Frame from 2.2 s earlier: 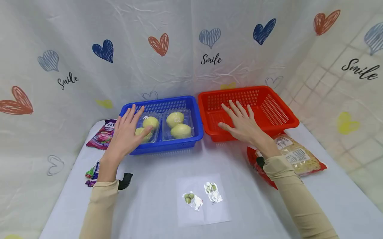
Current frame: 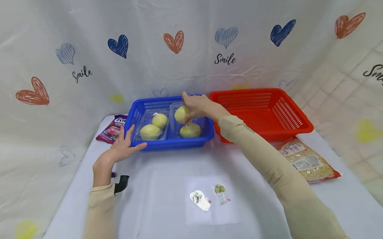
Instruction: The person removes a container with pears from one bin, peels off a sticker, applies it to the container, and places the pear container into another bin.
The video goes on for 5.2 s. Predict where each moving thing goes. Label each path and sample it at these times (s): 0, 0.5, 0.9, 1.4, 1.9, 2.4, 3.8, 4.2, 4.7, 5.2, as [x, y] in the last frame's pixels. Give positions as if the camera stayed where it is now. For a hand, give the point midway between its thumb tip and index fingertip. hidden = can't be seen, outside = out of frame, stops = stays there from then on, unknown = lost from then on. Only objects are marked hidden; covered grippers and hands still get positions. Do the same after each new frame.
clear plastic container of pears: [186, 122] [181, 113] [167, 179] [166, 194] [170, 192] stops
pear label sticker: [200, 200] [200, 200] [200, 200] [200, 200] [200, 200] [200, 200] [200, 200] [200, 200] [201, 197] [207, 186]
white sticker backing sheet: [211, 200] [211, 200] [211, 200] [211, 200] [211, 200] [211, 200] [214, 199] [216, 201] [213, 194] [217, 189]
left hand: [144, 135] [145, 136] [144, 136] [144, 136] [158, 158] [169, 169] [170, 170] [170, 169] [169, 168] [205, 202]
right hand: [189, 113] [193, 111] [178, 164] [170, 172] [210, 174] [211, 208] [206, 204] [212, 203] [213, 198] [220, 187]

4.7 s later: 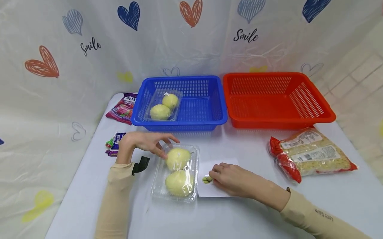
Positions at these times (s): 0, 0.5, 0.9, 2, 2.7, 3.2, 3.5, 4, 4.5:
pear label sticker: [208, 180] [214, 170] [220, 170] [216, 148] [173, 169] [172, 171] [173, 171] [172, 171] [178, 173]
white sticker backing sheet: [220, 178] [225, 174] [234, 173] [248, 174] stops
left hand: [178, 150] [212, 185] [222, 206] [176, 150] [173, 150] [175, 152] [175, 152] [174, 148] [161, 127]
right hand: [220, 181] [227, 172] [232, 172] [228, 149] [182, 176] [179, 177] [180, 176] [183, 179] [186, 158]

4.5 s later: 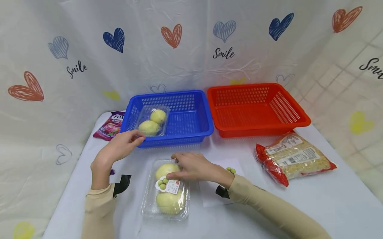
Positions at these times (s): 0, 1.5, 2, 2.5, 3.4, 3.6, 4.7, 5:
clear plastic container of pears: [168, 189] [269, 104] hidden hidden [268, 111] stops
clear plastic container of pears: [153, 122] [153, 122] [153, 122] [153, 122] [152, 123] [153, 123] [198, 118] [204, 177]
pear label sticker: [168, 185] [269, 106] hidden hidden [271, 107] stops
left hand: [149, 140] [148, 140] [149, 142] [145, 143] [141, 132] [141, 132] [143, 133] [143, 135]
right hand: [175, 169] [276, 89] unknown

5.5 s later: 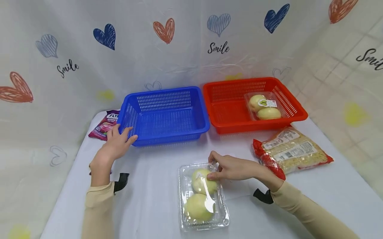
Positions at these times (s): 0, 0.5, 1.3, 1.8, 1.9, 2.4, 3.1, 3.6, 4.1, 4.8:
pear label sticker: [230, 171] [230, 171] [230, 171] [228, 166] [227, 167] [233, 162] [216, 176] [191, 187] [191, 191] [198, 194]
right hand: [215, 173] [232, 176] [233, 176] [234, 174] [235, 172] [243, 159] [224, 178] [199, 200] [198, 197] unknown

